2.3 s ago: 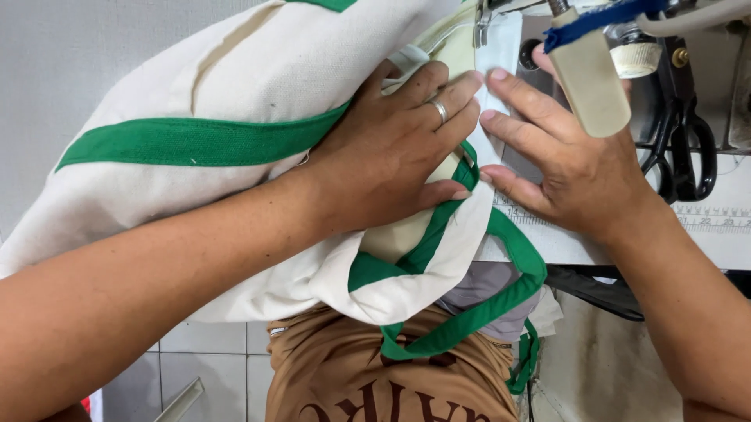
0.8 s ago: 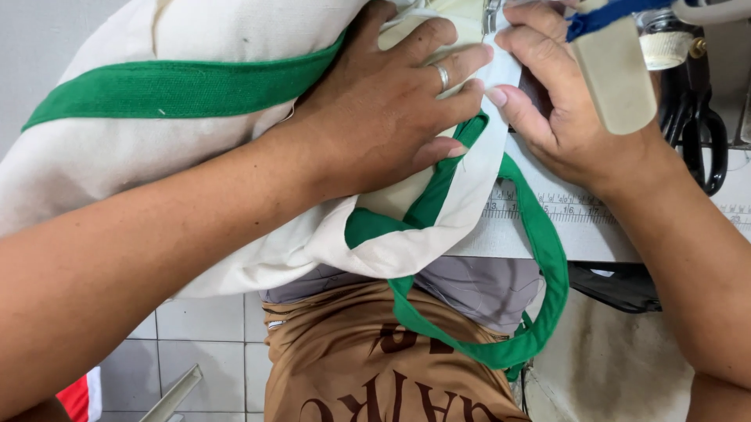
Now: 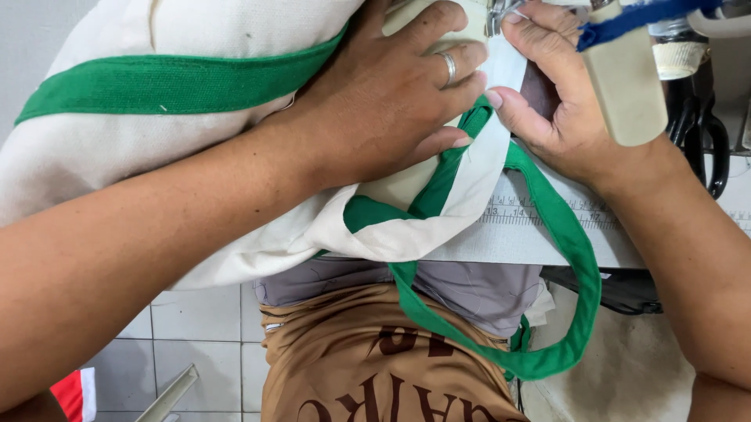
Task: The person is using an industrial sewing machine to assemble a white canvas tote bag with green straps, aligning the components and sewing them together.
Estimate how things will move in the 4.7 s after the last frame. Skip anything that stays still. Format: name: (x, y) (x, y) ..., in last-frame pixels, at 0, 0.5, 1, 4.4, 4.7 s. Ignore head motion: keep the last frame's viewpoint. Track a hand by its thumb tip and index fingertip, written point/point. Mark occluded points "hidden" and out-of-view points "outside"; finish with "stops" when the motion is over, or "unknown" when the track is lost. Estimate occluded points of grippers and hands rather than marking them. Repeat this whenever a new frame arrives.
white tote bag with green straps: (258, 105) (263, 113) (258, 113) (121, 130) (130, 130)
black tailor's scissors: (695, 100) (695, 100) (695, 100) (695, 100) (679, 111)
left hand: (464, 141)/(466, 80) (442, 114)/(461, 104) (436, 112)/(450, 127) (340, 116)/(306, 123) (344, 87)/(313, 95)
right hand: (495, 96)/(510, 24) (505, 74)/(505, 15) (506, 73)/(504, 32) (713, 164)/(722, 143) (661, 198)/(699, 141)

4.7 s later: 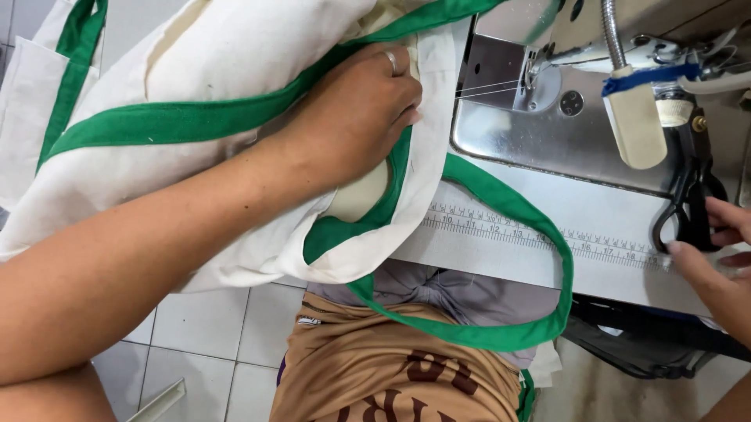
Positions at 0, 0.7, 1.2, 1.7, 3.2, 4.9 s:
white tote bag with green straps: (252, 123) (246, 130) (250, 134) (251, 143) (309, 123) (225, 43)
black tailor's scissors: (692, 164) (649, 214) (529, 174) (587, 240) (460, 232) hidden
left hand: (420, 112)/(395, 115) (405, 78)/(404, 91) (402, 80)/(407, 92) (439, 192)/(413, 143) (291, 91)/(306, 40) (336, 108)/(278, 81)
right hand: (677, 245)/(710, 198) (630, 281)/(655, 277) (531, 256)/(583, 230) (600, 324)/(590, 307) (437, 337)/(459, 309) unknown

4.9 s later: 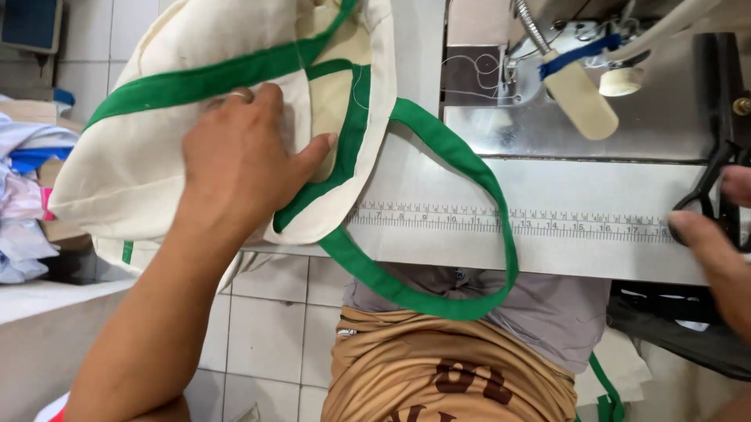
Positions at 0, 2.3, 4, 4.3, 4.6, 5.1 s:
white tote bag with green straps: (229, 105) (295, 167) (302, 175) (287, 176) (305, 161) (306, 160)
left hand: (326, 139)/(276, 125) (346, 165)/(358, 110) unknown

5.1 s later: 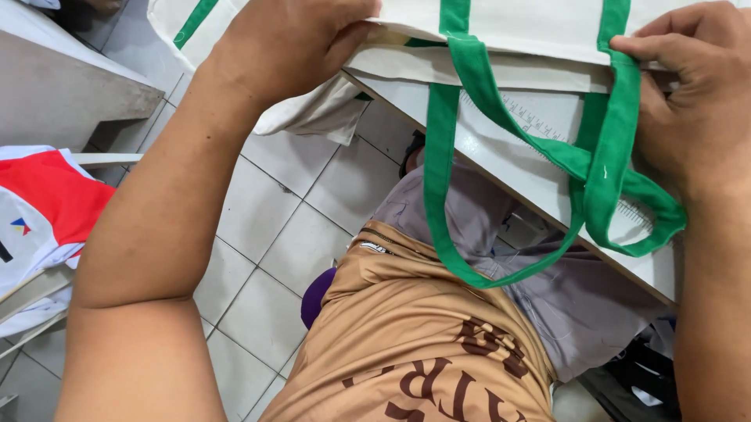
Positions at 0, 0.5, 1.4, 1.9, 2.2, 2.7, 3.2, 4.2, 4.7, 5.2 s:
white tote bag with green straps: (516, 35) (529, 6) outside outside outside (424, 94) outside (568, 407) (586, 389) (586, 389)
left hand: (369, 29)/(348, 32) (340, 75)/(335, 34) outside (458, 107)/outside (513, 107)/outside (303, 175)/(358, 171) outside (626, 400)/(618, 357) (639, 327)/(629, 317) (322, 112)/(294, 103)
right hand: (615, 50)/(616, 45) (635, 92)/(619, 47) (658, 94)/(636, 50) (693, 299)/(674, 227) outside (613, 329)/(670, 305) outside outside (655, 203)/(698, 131) (703, 168)/outside

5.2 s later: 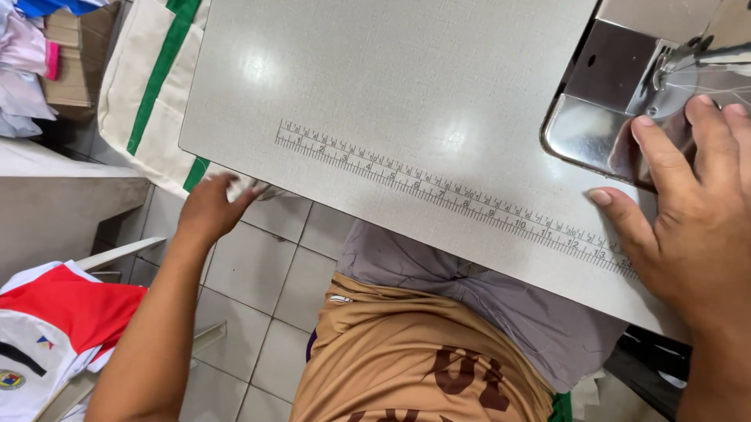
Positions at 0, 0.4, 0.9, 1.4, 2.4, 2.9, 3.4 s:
white tote bag with green straps: (153, 88) (157, 75) (212, 61) (338, 29) (292, 98) (335, 91) (348, 90)
loose white thread: hidden hidden hidden hidden (631, 128) (548, 310) (561, 333)
left hand: (260, 188)/(237, 182) (235, 186)/(206, 172) unknown
right hand: (598, 190)/(644, 122) (603, 188)/(653, 123) (610, 187)/(656, 118) (607, 184)/(652, 115) (422, 182)/(486, 168) outside/(629, 415) (570, 405)/(573, 416)

